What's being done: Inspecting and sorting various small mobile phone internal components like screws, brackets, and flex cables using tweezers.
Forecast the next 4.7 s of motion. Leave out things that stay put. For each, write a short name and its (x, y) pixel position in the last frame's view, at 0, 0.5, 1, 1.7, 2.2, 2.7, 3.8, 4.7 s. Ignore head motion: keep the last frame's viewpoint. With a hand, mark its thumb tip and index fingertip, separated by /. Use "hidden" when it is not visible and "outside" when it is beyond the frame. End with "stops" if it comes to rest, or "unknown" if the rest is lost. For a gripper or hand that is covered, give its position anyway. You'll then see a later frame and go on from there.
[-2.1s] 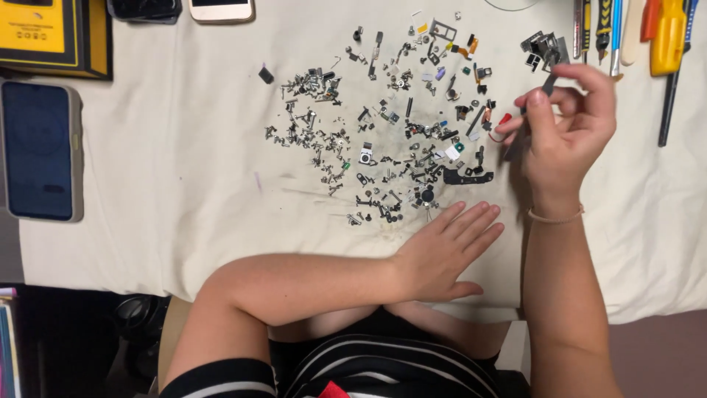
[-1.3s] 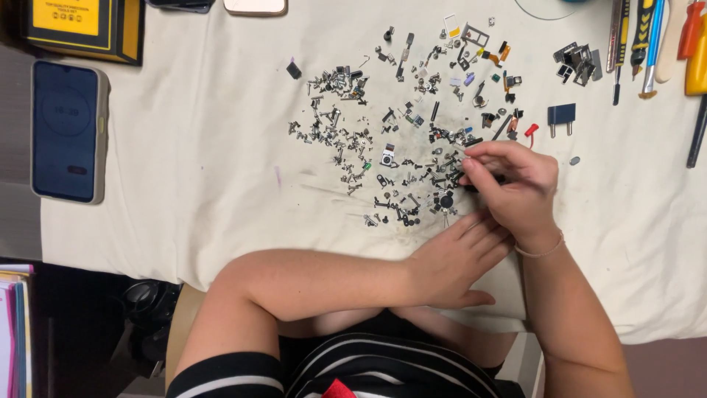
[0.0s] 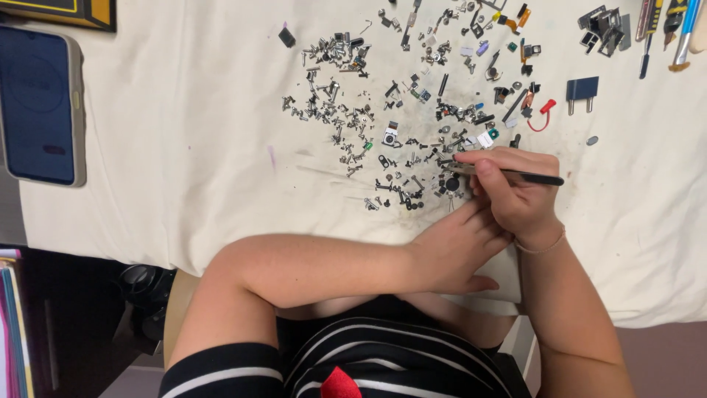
black curved tweezers: (508, 174) (518, 178) (507, 164) (520, 160) (540, 50) outside outside outside
flat silver metal bracket: hidden hidden hidden (435, 180) (450, 45) outside stops
left hand: (504, 290)/(518, 227) (499, 289)/(524, 222) (499, 287)/(529, 218) (499, 288)/(533, 218) (498, 288)/(519, 225) (495, 285)/(493, 236) (497, 289)/(514, 224) (500, 289)/(508, 228)
right hand: (481, 157)/(462, 160) (485, 160)/(465, 158) (475, 152)/(465, 164) (483, 152)/(471, 161) (509, 25)/(494, 26) outside outside outside

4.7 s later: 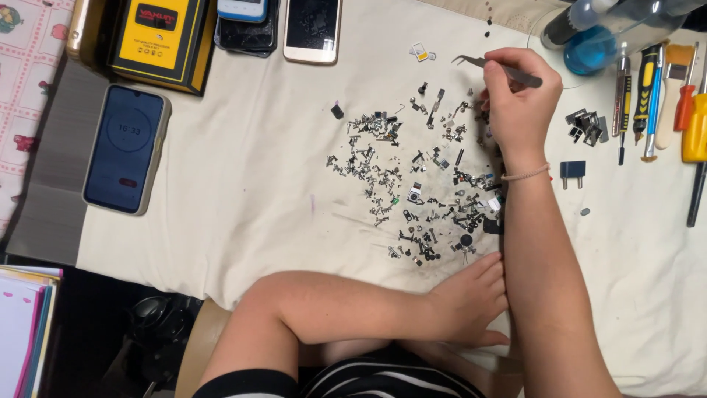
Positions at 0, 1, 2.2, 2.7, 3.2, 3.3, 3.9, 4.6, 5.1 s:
black curved tweezers: (499, 70) (501, 80) hidden (675, 247) (590, 242) (590, 239) (616, 249) (594, 228) (599, 228)
small gray oval part: (585, 211) (585, 211) (585, 211) (585, 211) (585, 211) (583, 213) (602, 226) (581, 212) (587, 214)
left hand: (510, 346)/(515, 287) (508, 347)/(516, 287) (506, 344)/(532, 280) stops
right hand: (491, 64)/(485, 62) (496, 80)/(488, 63) unknown

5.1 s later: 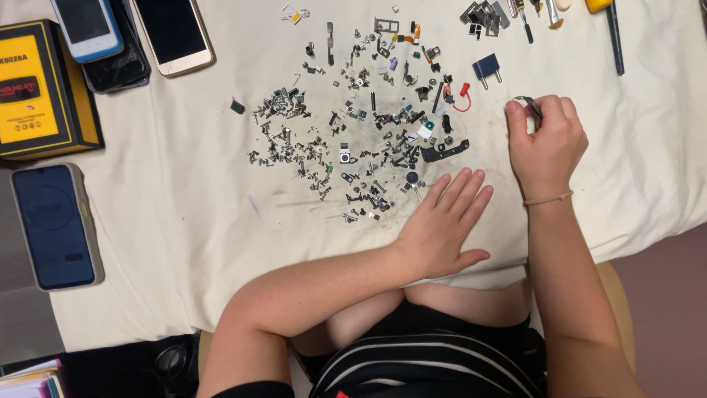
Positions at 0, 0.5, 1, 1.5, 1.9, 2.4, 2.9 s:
right hand: (517, 104)/(529, 115) (529, 106)/(530, 124) (509, 108)/(536, 130) (525, 106)/(538, 132) (514, 112)/(536, 135) (537, 109)/(538, 106) (536, 105)/(535, 101)

